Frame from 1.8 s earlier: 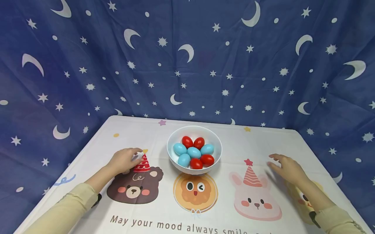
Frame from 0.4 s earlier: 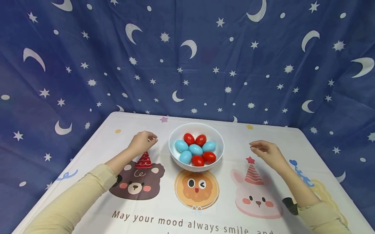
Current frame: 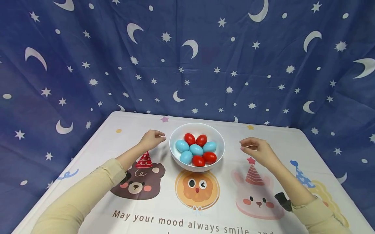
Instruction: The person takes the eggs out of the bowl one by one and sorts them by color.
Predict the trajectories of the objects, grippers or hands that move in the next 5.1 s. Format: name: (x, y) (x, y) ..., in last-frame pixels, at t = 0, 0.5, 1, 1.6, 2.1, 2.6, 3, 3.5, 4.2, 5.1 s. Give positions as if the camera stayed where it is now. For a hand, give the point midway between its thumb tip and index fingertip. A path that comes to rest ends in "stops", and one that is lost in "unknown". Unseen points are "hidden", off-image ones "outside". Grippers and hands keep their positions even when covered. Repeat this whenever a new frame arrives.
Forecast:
red egg: (210, 157) (210, 157) (210, 157) (210, 157) (210, 157) (210, 160) (210, 158) (210, 152) (220, 142) (231, 142)
right hand: (240, 146) (223, 143) (210, 143) (207, 147) (206, 153) (205, 158) (205, 157) (207, 152) (216, 140) (229, 138)

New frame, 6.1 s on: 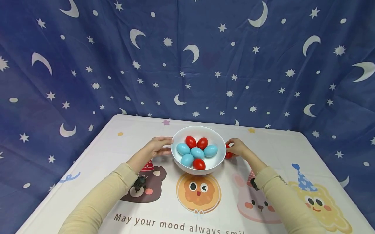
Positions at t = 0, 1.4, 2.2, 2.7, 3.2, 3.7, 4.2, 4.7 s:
right hand: (224, 148) (225, 145) (225, 135) (217, 135) (201, 146) (195, 157) (194, 163) (194, 166)

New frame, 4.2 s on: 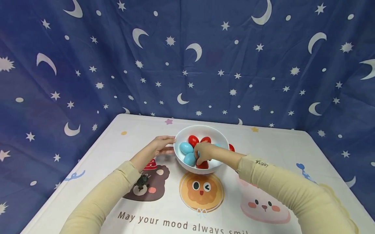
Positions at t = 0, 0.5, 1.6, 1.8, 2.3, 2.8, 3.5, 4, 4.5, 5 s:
red egg: (203, 164) (204, 165) (206, 157) (207, 152) (218, 146) (231, 142) (243, 147) (243, 151) (242, 153) (240, 153)
right hand: (197, 162) (196, 165) (201, 156) (203, 151) (215, 143) (229, 139) (241, 143) (241, 148) stops

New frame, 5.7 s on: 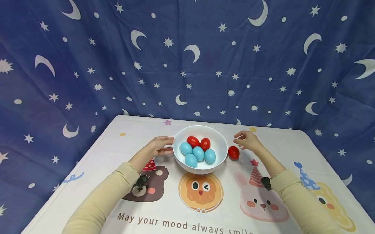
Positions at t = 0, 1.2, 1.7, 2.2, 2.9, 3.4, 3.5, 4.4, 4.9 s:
red egg: (193, 142) (193, 142) (193, 142) (193, 141) (193, 141) (194, 140) (194, 139) (197, 139) (202, 140)
right hand: (233, 139) (199, 128) (191, 133) (190, 139) (190, 139) (190, 137) (191, 137) (194, 136) (198, 138)

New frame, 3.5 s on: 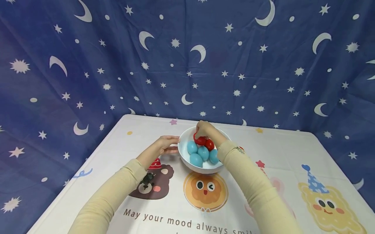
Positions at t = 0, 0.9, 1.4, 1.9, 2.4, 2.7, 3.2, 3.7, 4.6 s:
red egg: (200, 139) (203, 139) (207, 140) (214, 142) (223, 144) (228, 145) (237, 148) (248, 147) (253, 150)
right hand: (196, 136) (199, 136) (203, 137) (210, 139) (219, 141) (224, 141) (234, 146) (245, 143) (251, 147)

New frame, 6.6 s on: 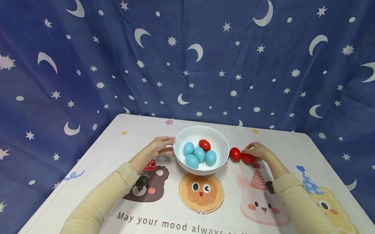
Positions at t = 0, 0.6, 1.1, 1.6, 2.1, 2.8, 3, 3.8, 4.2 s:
right hand: (244, 152) (245, 141) (227, 131) (212, 132) (205, 136) (203, 141) stops

